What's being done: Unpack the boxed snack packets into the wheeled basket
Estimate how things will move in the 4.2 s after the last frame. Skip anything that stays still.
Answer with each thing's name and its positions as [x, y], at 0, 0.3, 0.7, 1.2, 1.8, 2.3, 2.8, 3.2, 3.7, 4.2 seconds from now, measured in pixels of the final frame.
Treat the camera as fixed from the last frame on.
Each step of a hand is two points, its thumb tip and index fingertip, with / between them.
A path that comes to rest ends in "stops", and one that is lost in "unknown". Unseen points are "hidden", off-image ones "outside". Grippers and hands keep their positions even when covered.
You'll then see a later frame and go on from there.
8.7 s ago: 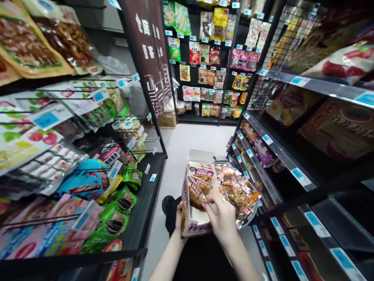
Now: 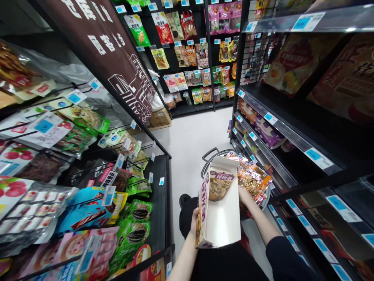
purple-topped noodle snack packet: [220, 186] [220, 186] [221, 187] [256, 183] [289, 198] [250, 192] hidden hidden hidden hidden
purple-topped noodle snack packet: hidden hidden hidden [220, 186] [220, 186] [220, 186] [220, 186] [220, 186] [220, 186] [240, 181]
right hand: [234, 185]/[236, 185] [243, 170]/[241, 169] [232, 182]/[229, 181] [280, 175]/[278, 174] [286, 183]/[284, 186] [256, 180]/[255, 179] unknown

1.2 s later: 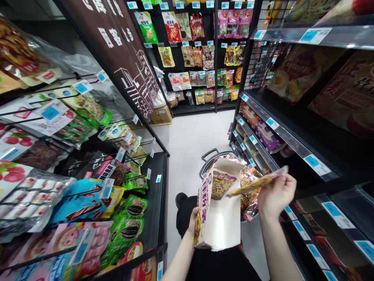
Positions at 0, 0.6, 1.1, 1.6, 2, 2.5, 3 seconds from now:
purple-topped noodle snack packet: [257, 183] [286, 201] [248, 194] hidden hidden hidden hidden
purple-topped noodle snack packet: [221, 185] [221, 185] [221, 185] [221, 185] [221, 185] [221, 185] [242, 181]
right hand: [281, 177]/[279, 176] [284, 187]/[282, 189] [254, 183]/[253, 182] unknown

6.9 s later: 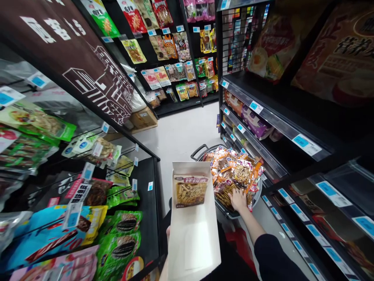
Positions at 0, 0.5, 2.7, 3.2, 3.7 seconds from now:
purple-topped noodle snack packet: [191, 192] [191, 192] [231, 194] [231, 195] hidden
right hand: [230, 193]/[233, 191] [225, 189]/[225, 181] [234, 181]/[232, 179] [234, 195]/[237, 191] [228, 181]/[231, 180]

